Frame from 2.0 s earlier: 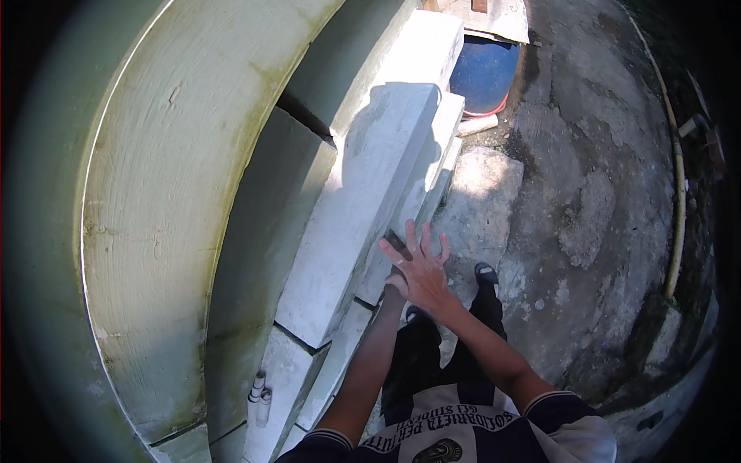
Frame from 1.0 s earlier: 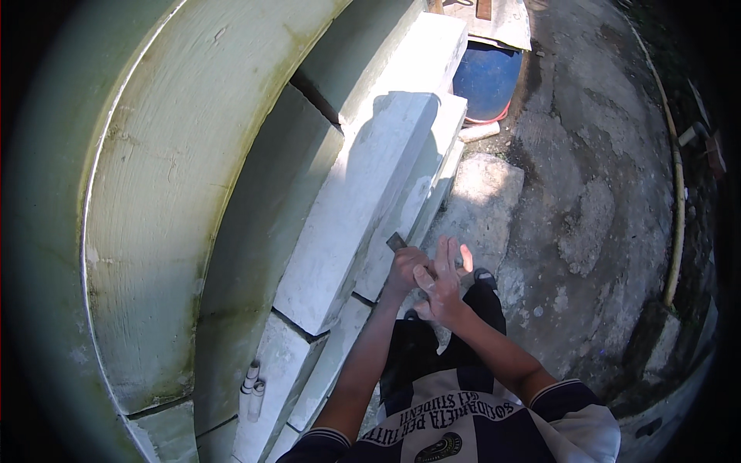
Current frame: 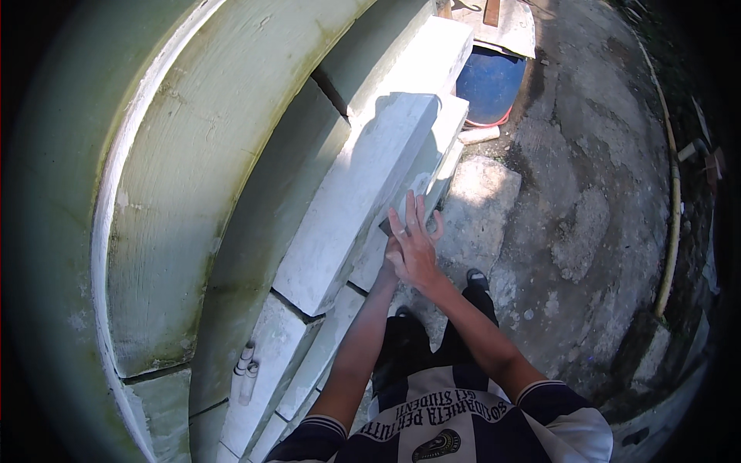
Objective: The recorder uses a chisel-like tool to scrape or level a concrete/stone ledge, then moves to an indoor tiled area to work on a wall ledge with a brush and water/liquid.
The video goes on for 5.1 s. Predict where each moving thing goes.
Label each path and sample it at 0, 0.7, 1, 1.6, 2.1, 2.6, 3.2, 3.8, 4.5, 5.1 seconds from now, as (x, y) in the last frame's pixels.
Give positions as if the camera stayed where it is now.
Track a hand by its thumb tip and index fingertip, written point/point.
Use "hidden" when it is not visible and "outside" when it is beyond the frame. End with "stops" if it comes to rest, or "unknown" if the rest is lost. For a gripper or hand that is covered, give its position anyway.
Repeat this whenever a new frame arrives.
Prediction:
metal scraper with black and yellow handle: (390, 233) (402, 230) (438, 260) (459, 264) (543, 300) (490, 340) (439, 280) (403, 236) (410, 212) (421, 190)
left hand: (429, 256)/(421, 255) (441, 263)/(440, 253) (463, 295)/(465, 282) (429, 301)/(411, 273) (418, 231)/(387, 210) (377, 312)/(356, 287) (366, 379)/(352, 364) (289, 410)/(280, 407) (267, 390)/(234, 382) (270, 385)/(239, 372)
right hand: (387, 266)/(391, 221) (407, 240)/(411, 200) (441, 295)/(456, 247) (472, 290)/(459, 258) (534, 321)/(540, 300) (484, 352)/(497, 336) (437, 300)/(434, 271) (406, 256)/(399, 230) (410, 237)/(405, 208) (423, 206)/(422, 185)

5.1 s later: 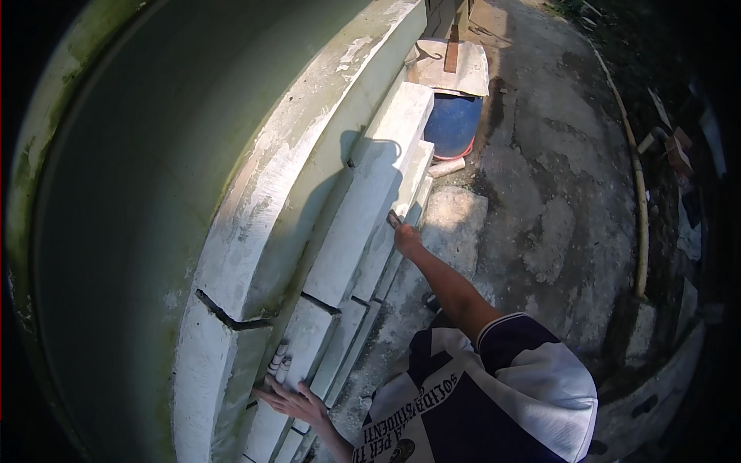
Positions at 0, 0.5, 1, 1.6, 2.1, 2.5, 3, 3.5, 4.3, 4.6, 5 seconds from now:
metal scraper with black and yellow handle: (395, 221) (380, 320) (389, 363) (398, 438) outside outside outside outside outside outside outside
left hand: (297, 383)/(267, 378) (307, 390)/(270, 388) (342, 429)/(328, 428) (441, 455)/(443, 449) outside outside outside outside outside outside outside
right hand: (398, 234)/(395, 217) (397, 332)/(386, 314) (401, 364)/(394, 359) (405, 441)/(396, 436) outside outside outside outside outside outside outside

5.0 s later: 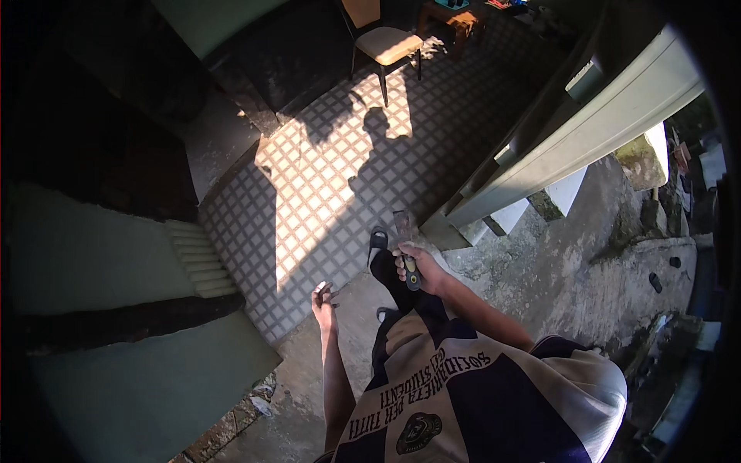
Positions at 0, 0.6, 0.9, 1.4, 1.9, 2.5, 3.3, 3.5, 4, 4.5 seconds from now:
metal scraper with black and yellow handle: (408, 248) (384, 135) (415, 94) (443, 99) (502, 75) (541, 51) (561, 49) (566, 47) (565, 44) (560, 29)
left hand: (324, 291)/(323, 283) (285, 221)/(284, 219) (290, 147)/(291, 146) (354, 44)/(356, 45) (444, 35)/(445, 39) (486, 13)/(486, 14) (531, 22)/(528, 25) (532, 23)/(529, 26) (536, 19)/(535, 23) (538, 12)/(537, 17)
right hand: (400, 244)/(396, 256) (380, 128)/(376, 131) (407, 94)/(403, 98) (438, 95)/(434, 96) (499, 69)/(505, 78) (536, 45)/(540, 53) (556, 44)/(561, 51) (562, 43)/(569, 48) (564, 40)/(566, 47) (556, 24)/(562, 32)

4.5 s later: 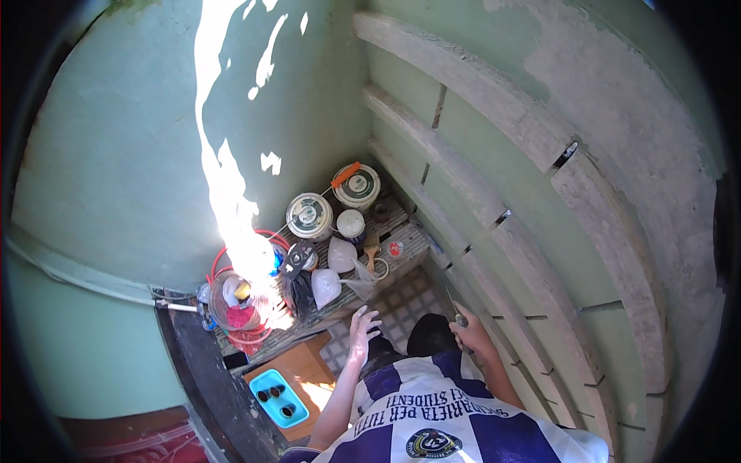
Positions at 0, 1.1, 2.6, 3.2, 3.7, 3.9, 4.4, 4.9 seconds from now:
metal scraper with black and yellow handle: (457, 314) (487, 276) (513, 309) (510, 315) (506, 306) (508, 305) (503, 311) (504, 313)
left hand: (366, 317)/(365, 308) (417, 233)/(406, 197) (610, 190)/(573, 134) (582, 170)/(561, 128) (586, 186)/(574, 147) (589, 191)/(578, 149) (588, 211)/(582, 159) (590, 215)/(582, 157)
right hand: (451, 327)/(455, 304) (480, 291)/(492, 275) (500, 322)/(508, 319) (498, 327)/(509, 320) (495, 319)/(501, 315) (496, 318)/(503, 313) (494, 317)/(500, 310) (494, 313)/(499, 304)

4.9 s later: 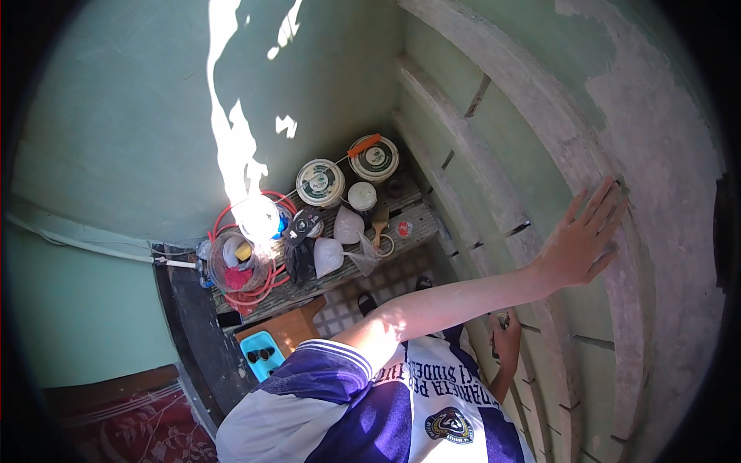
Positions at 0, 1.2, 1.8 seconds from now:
metal scraper with black and yellow handle: (502, 318) (502, 249) (502, 246)
left hand: (612, 258)/(621, 199) (434, 261)/(423, 242) (427, 266)/(420, 244)
right hand: (493, 317)/(499, 308) (496, 274)/(506, 245) (498, 262)/(509, 233)

